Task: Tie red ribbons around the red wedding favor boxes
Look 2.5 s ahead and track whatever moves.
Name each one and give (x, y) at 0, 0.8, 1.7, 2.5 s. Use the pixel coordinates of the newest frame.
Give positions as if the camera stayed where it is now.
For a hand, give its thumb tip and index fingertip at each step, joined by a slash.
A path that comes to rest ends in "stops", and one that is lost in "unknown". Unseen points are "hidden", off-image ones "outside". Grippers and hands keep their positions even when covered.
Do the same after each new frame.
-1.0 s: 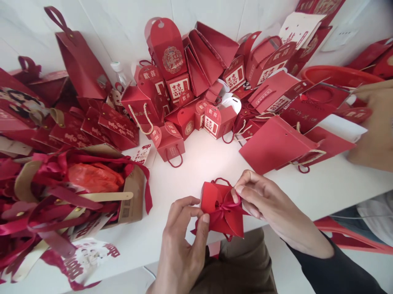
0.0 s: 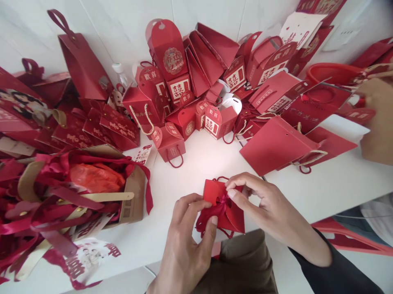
small red favor box with ribbon bow: (223, 208) (229, 201) (225, 197) (227, 204)
right hand: (229, 189)/(228, 193) (246, 171)/(245, 176) (235, 180)/(233, 165) (238, 186)/(240, 192)

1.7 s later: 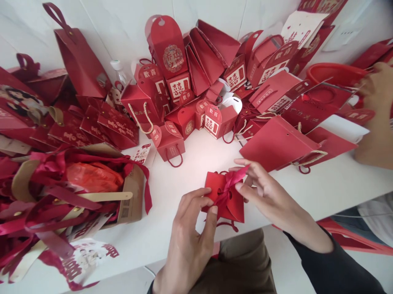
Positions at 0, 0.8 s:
small red favor box with ribbon bow: (225, 197) (227, 204)
right hand: (235, 180)/(233, 165) (238, 186)/(240, 192)

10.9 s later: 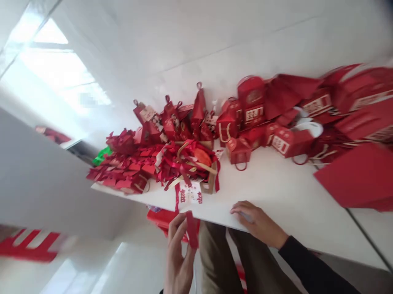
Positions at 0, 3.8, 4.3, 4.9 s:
dark red handle strap: hidden (306, 203) (282, 185) (279, 177)
right hand: (234, 213)/(231, 218) (285, 202)/(279, 208) (268, 186)/(266, 184) (266, 177)/(264, 178)

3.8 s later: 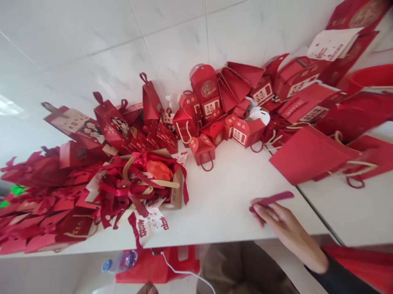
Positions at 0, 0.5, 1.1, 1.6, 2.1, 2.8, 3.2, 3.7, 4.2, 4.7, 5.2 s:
dark red handle strap: (272, 200) (249, 185) (245, 175) (243, 170) (241, 173) (235, 171) (239, 168) (240, 169) (247, 173) (246, 181) (246, 176)
right hand: (254, 205)/(250, 209) (236, 190)/(234, 185) (233, 178)/(231, 178) (235, 176)/(240, 182) (232, 182)/(232, 184) (234, 178)/(235, 183) (233, 179)/(233, 185) (233, 179)/(233, 185) (233, 183)/(232, 182) (237, 181)/(237, 181) (234, 183)/(233, 186)

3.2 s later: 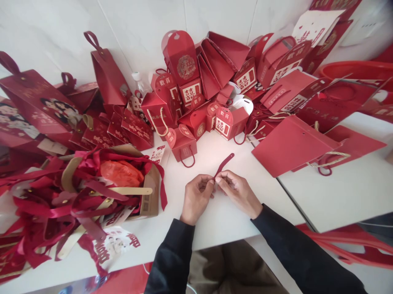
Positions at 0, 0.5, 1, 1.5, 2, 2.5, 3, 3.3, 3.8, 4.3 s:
dark red handle strap: (223, 164) (224, 165) (231, 170) (231, 178) (230, 173) (232, 167) (223, 164) (224, 170) (221, 176) (240, 180)
left hand: (216, 180)/(215, 181) (217, 181)/(215, 181) (216, 181)/(215, 183) (217, 180)/(214, 183) (213, 183)/(208, 186) (222, 185)/(215, 181) (221, 184)/(216, 183) (219, 181)/(215, 184) (223, 186)/(219, 191) (236, 190)/(231, 195)
right hand: (216, 178)/(216, 183) (216, 178)/(216, 183) (217, 181)/(215, 180) (220, 180)/(220, 179) (217, 183)/(216, 185) (218, 183)/(217, 184) (219, 180)/(220, 187) (217, 183)/(222, 189) (222, 187)/(222, 194) (242, 196)/(236, 198)

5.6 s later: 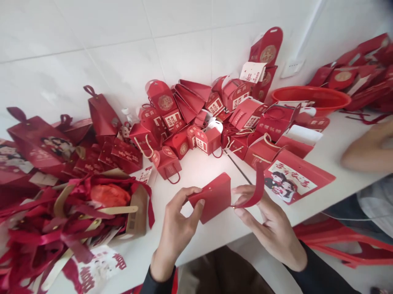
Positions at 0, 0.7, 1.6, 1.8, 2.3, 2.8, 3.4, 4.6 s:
dark red handle strap: (258, 191) (233, 187) (223, 178) (222, 176) (207, 186) (214, 195) (228, 206) (224, 207)
plain red tapered favor box: (212, 198) (207, 207) (208, 210) (209, 210) (214, 212) (220, 209) (210, 208) (207, 207)
left hand: (201, 198)/(201, 192) (220, 218)/(222, 211) (209, 200)/(212, 198) (210, 203)/(215, 201) (218, 202)/(215, 204) (221, 212)/(217, 211) (220, 220)/(216, 215) (217, 217)/(215, 211)
right hand: (237, 207)/(234, 200) (222, 204)/(212, 187) (220, 199)/(219, 199) (221, 199)/(222, 197) (228, 198)/(218, 192) (215, 180)/(204, 186) (224, 199)/(213, 195) (217, 207)/(208, 202)

